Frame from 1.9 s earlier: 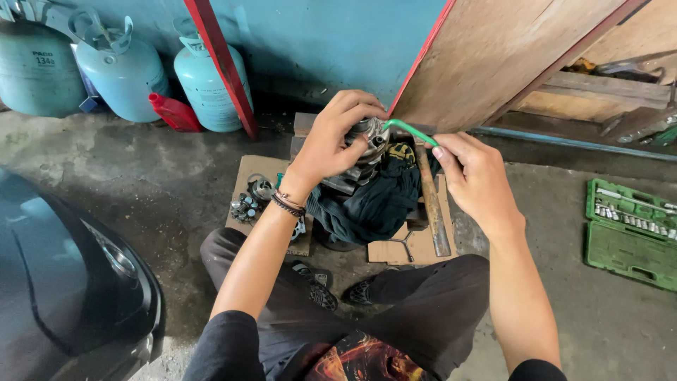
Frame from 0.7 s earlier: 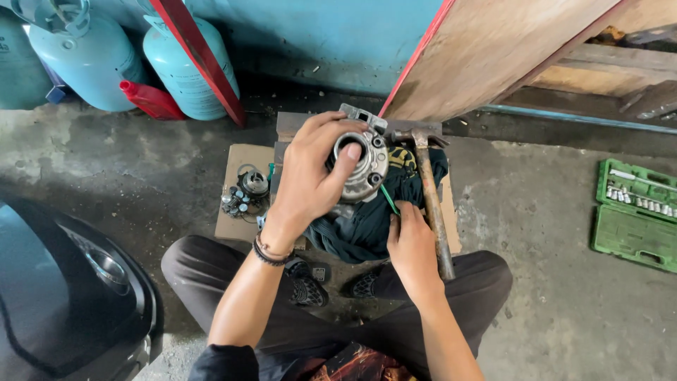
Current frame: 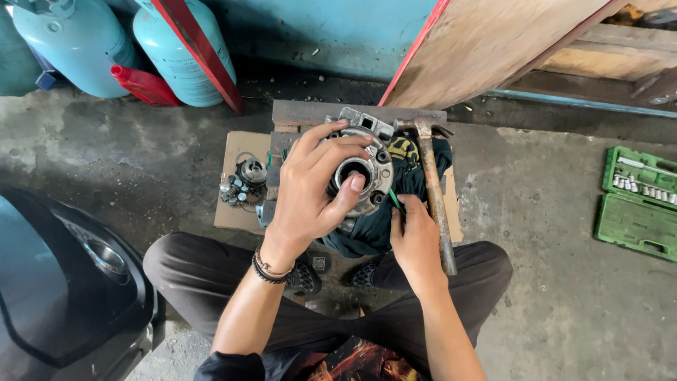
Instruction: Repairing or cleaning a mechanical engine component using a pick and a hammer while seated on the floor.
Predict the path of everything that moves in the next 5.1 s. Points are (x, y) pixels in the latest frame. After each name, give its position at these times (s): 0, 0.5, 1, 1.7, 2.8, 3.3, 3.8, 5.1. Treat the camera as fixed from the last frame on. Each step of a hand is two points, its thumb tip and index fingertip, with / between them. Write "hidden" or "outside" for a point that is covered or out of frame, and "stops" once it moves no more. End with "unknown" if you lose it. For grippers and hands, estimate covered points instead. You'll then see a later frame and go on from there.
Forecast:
green L-shaped hex key: (396, 200) (398, 186) (424, 155) (426, 107) (334, 133) (407, 125) (417, 112) (343, 139)
silver metal compressor body: (354, 175) (355, 170) (354, 138) (356, 127) (355, 121) (351, 130) (350, 129) (355, 127)
left hand: (366, 178)/(371, 159) (362, 165)/(370, 150) (356, 101)/(367, 94) (382, 101)/(406, 96) (381, 109)/(394, 98) (376, 103)/(386, 92) (378, 104)/(389, 93) (374, 104)/(383, 101)
right hand: (398, 209)/(399, 199) (405, 210)/(400, 200) (445, 179)/(431, 175) (455, 112)/(439, 113) (307, 176)/(296, 134) (442, 155)/(429, 135) (457, 127)/(439, 116) (316, 172)/(299, 163)

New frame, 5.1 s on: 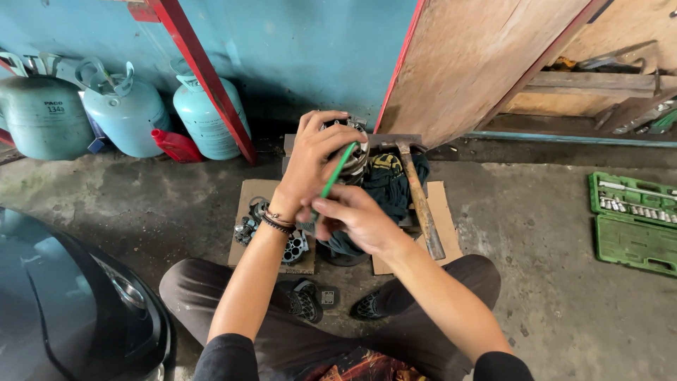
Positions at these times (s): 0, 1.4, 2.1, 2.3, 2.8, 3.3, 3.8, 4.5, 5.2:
green L-shaped hex key: (337, 174) (327, 174) (392, 160) (394, 155) (398, 152) (365, 186) (343, 182) (392, 156) (355, 186)
right hand: (316, 201)/(303, 196) (309, 182)/(289, 187) (422, 174)/(410, 176) (424, 165)/(413, 169) (428, 155)/(418, 156) (362, 214)/(354, 220) (329, 204)/(317, 210) (421, 162)/(414, 164) (350, 212)/(343, 223)

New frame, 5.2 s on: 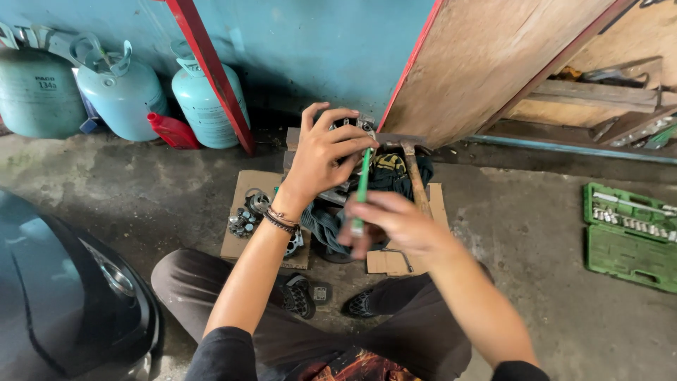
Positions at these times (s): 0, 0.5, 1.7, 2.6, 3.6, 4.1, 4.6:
green L-shaped hex key: (364, 180) (355, 177) (404, 145) (369, 181) (400, 160) (402, 148) (348, 178)
right hand: (357, 205)/(349, 216) (344, 202)/(328, 216) (434, 147)/(427, 147) (366, 208)/(349, 214) (433, 170)/(420, 173) (435, 149)/(427, 148) (329, 197)/(317, 207)

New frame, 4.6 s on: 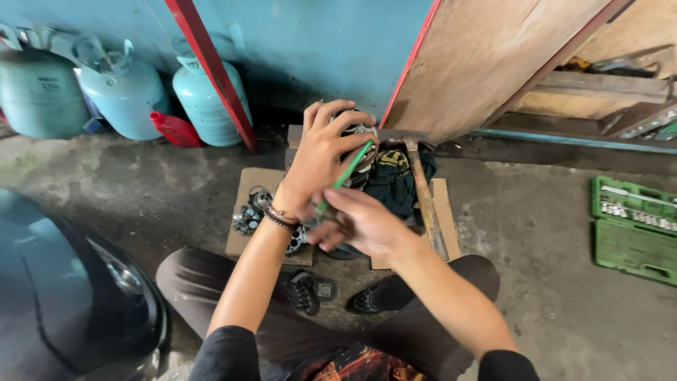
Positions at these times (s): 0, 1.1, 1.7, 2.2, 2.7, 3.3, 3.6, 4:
green L-shaped hex key: (348, 171) (402, 152) (398, 156) (333, 167) (394, 163) (400, 149) (399, 135) (400, 137)
right hand: (329, 191)/(317, 201) (435, 168)/(422, 168) (426, 174)/(411, 178) (309, 183)/(293, 185) (418, 189)/(403, 184) (435, 156)/(421, 161) (434, 134)/(422, 139) (436, 133)/(424, 139)

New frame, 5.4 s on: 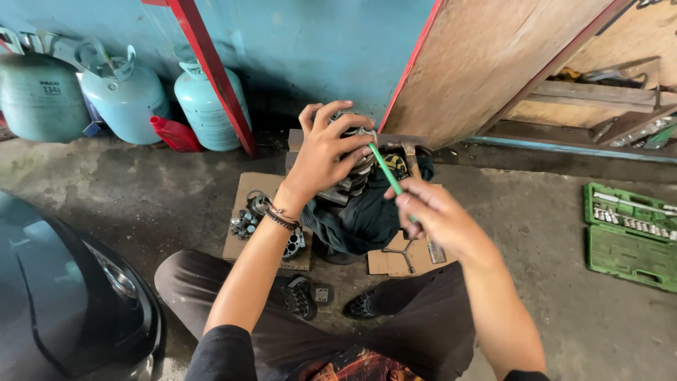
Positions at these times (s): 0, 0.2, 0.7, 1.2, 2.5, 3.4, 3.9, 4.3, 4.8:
green L-shaped hex key: (387, 171) (398, 158) (398, 156) (341, 170) (400, 151) (378, 179) (398, 153) (368, 180) (355, 177)
right hand: (402, 198)/(389, 200) (427, 174)/(415, 180) (424, 167)/(416, 178) (331, 176)/(309, 183) (430, 158)/(419, 165) (382, 204)/(365, 207) (423, 162)/(415, 159) (363, 200)/(354, 203) (343, 198)/(328, 204)

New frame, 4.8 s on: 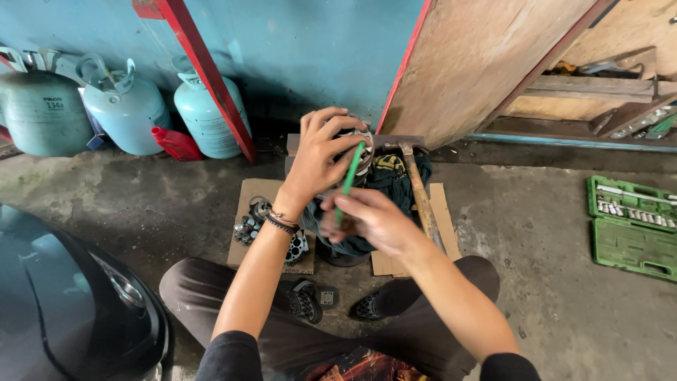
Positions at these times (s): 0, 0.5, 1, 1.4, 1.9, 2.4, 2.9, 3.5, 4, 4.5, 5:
green L-shaped hex key: (350, 176) (391, 154) (389, 162) (335, 172) (380, 174) (391, 153) (365, 185) (360, 183) (391, 156) (393, 152) (340, 178)
right hand: (339, 197)/(325, 203) (418, 168)/(406, 165) (406, 176)/(401, 188) (329, 173)/(307, 180) (391, 194)/(378, 193) (416, 160)/(405, 163) (360, 211)/(352, 220) (352, 208)/(335, 212) (417, 169)/(406, 170) (420, 159)/(410, 155) (334, 184)/(317, 193)

